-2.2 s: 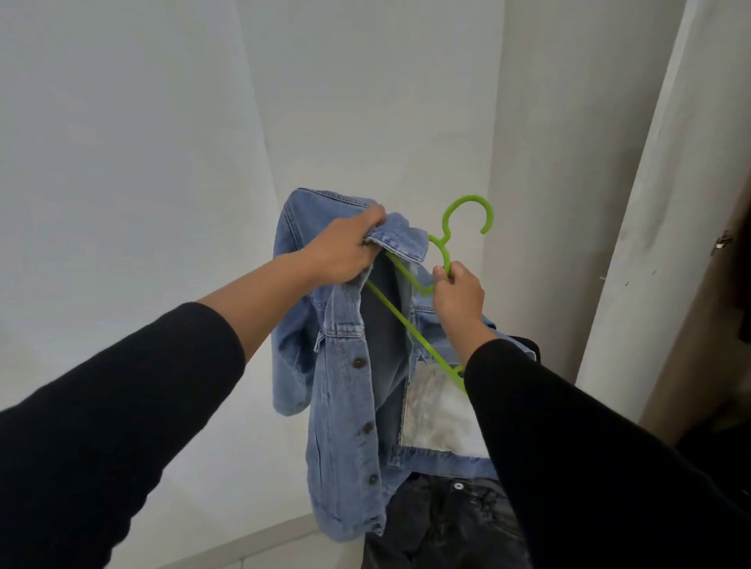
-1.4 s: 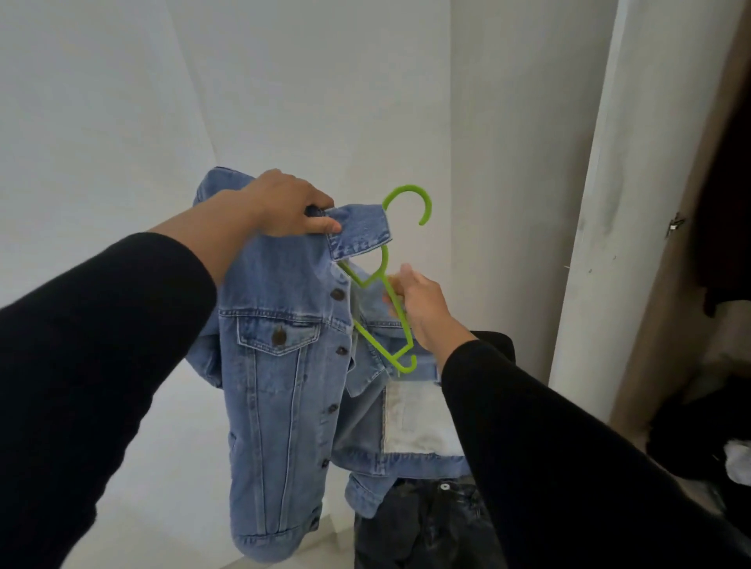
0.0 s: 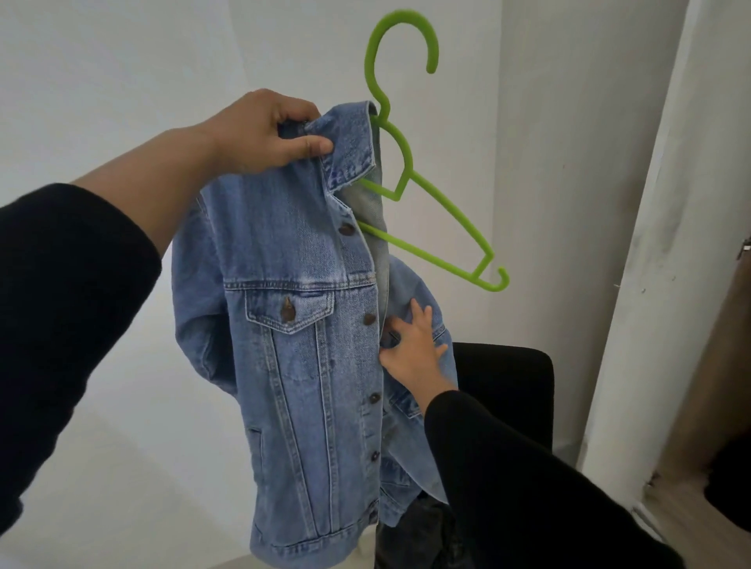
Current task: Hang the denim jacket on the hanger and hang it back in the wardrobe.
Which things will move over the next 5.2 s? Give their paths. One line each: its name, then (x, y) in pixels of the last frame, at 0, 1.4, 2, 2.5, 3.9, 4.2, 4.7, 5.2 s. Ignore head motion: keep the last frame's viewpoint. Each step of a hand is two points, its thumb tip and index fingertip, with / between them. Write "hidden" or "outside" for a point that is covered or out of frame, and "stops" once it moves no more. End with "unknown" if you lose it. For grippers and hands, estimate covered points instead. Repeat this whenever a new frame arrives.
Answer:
blue denim jacket: (311, 334) (323, 379) (330, 403) (302, 374) (395, 409) (402, 404) (395, 397) (395, 417)
green plastic hanger: (397, 182) (365, 236) (365, 290) (327, 166) (393, 233) (418, 236) (441, 226) (401, 266)
left hand: (332, 145)/(312, 148) (301, 218)/(286, 219) (303, 268)/(283, 265) (284, 193)/(263, 206) (342, 228)/(340, 225) (343, 214)/(346, 215) (398, 192)/(409, 214) (329, 255)/(323, 239)
right hand: (376, 346)/(378, 333) (455, 295)/(455, 302) (445, 279)/(431, 279) (359, 227)/(347, 218) (438, 256)/(442, 254) (452, 263)/(459, 259) (463, 266)/(471, 269) (464, 288)/(464, 291)

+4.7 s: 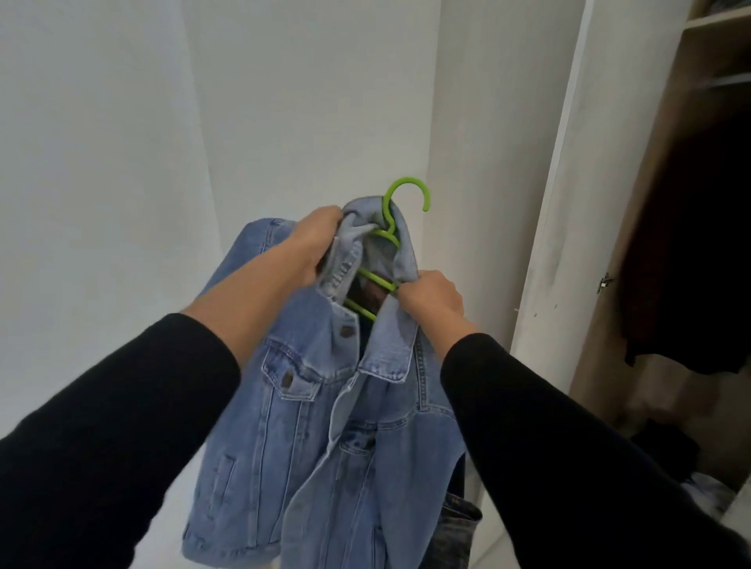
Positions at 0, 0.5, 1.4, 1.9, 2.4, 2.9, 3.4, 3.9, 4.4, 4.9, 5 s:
blue denim jacket: (334, 405) (333, 425) (324, 436) (327, 430) (376, 403) (546, 356) (713, 345) (686, 304) (649, 264) (695, 235) (708, 226)
green plastic hanger: (383, 249) (344, 281) (323, 288) (340, 284) (405, 220) (686, 175) outside outside (743, 143) outside outside
left hand: (348, 215)/(356, 235) (274, 268)/(268, 252) (295, 257)/(286, 291) (308, 252)/(287, 290) (335, 191)/(322, 222) (496, 207)/(450, 213) (630, 189)/(582, 209) (671, 179)/(627, 191) (663, 158)/(635, 170) (720, 131)/(702, 139) (735, 125)/(719, 132)
right hand: (399, 285)/(405, 288) (400, 305)/(399, 307) (351, 262)/(368, 286) (407, 247)/(402, 247) (416, 236)/(427, 237) (581, 196)/(597, 214) (694, 188)/(711, 180) (709, 152)/(715, 143) (739, 137)/(741, 138) outside outside

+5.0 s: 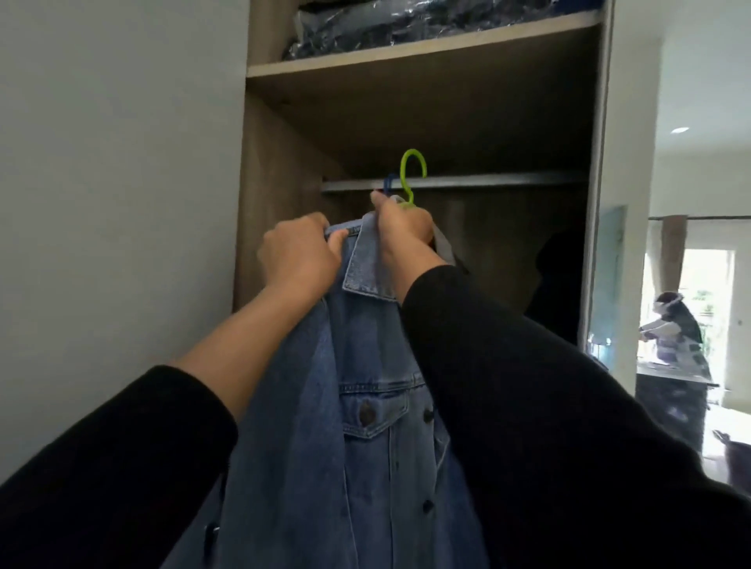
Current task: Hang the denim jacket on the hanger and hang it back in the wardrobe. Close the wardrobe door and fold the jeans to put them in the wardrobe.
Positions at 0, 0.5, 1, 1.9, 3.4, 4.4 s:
blue denim jacket: (346, 405) (381, 345) (387, 357) (389, 399) (467, 477) (467, 477)
green plastic hanger: (408, 191) (429, 187) (437, 199) (444, 194) (522, 161) (522, 161)
white wardrobe door: (117, 223) (117, 223) (117, 223) (117, 223) (82, 473) (239, 523)
left hand: (339, 225)/(324, 235) (379, 230)/(383, 212) (393, 236)/(393, 221) (376, 240)/(362, 219) unknown
right hand: (373, 195)/(382, 213) (418, 190)/(409, 201) (423, 207)/(417, 217) (422, 202)/(441, 202) unknown

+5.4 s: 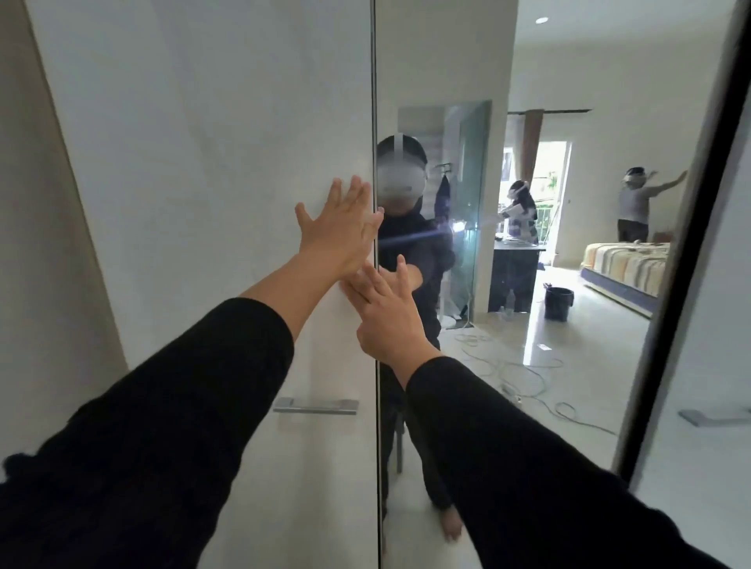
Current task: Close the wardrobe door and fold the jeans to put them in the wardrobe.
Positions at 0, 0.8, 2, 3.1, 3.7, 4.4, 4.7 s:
white wardrobe door: (241, 258) outside stops
white wardrobe door: (710, 387) (710, 387) outside outside outside outside outside
left hand: (377, 213)/(364, 179) (681, 220)/(691, 172) outside unknown
right hand: (361, 318)/(342, 273) (635, 338)/(636, 287) outside outside outside outside outside

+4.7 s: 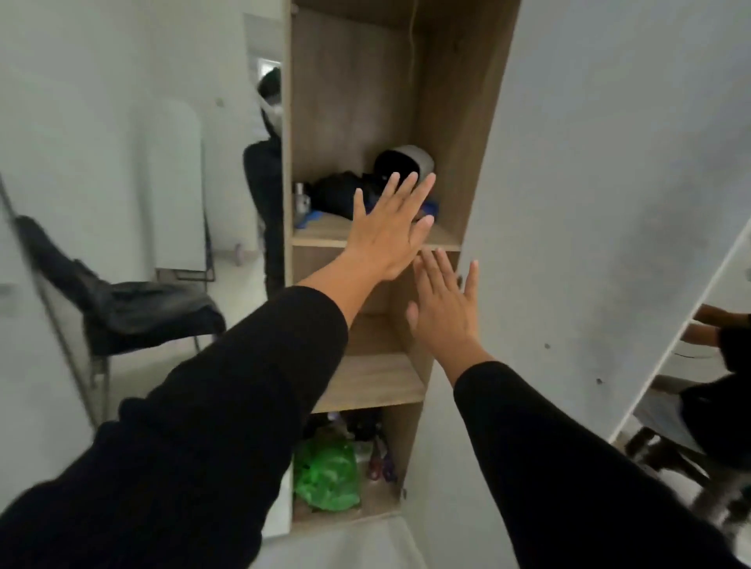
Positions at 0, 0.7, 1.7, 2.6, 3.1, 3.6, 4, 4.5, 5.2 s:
right hand: (409, 297)/(419, 250) outside unknown

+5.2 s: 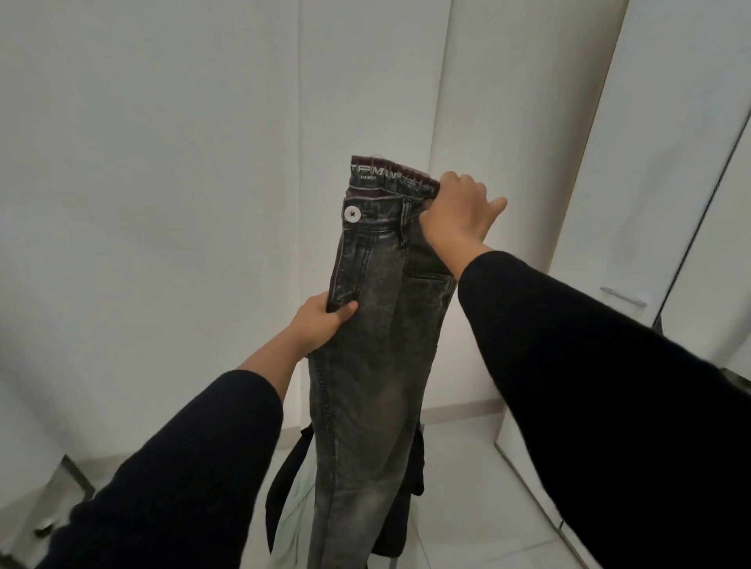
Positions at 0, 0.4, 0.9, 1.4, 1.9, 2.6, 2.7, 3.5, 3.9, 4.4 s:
dark grey jeans: (375, 364) (384, 360) (371, 353) (380, 342) (400, 406) (392, 391) (387, 396) (297, 355) (287, 378) (285, 373)
left hand: (360, 298)/(353, 297) (364, 219)/(365, 223) (326, 155)/(308, 164) (327, 173)/(285, 212) (309, 283)/(348, 335) (347, 248)/(350, 278) (340, 237)/(339, 267) (314, 255)/(309, 262) (294, 260)/(262, 241) (297, 292)/(303, 271)
right hand: (434, 199)/(443, 187) (423, 232)/(478, 193) (467, 269)/(430, 326) (431, 260)/(418, 268) (427, 232)/(421, 236) (429, 260)/(441, 268) (425, 256)/(438, 270) (362, 305)/(369, 273) (344, 301)/(352, 281) (349, 318)/(359, 303)

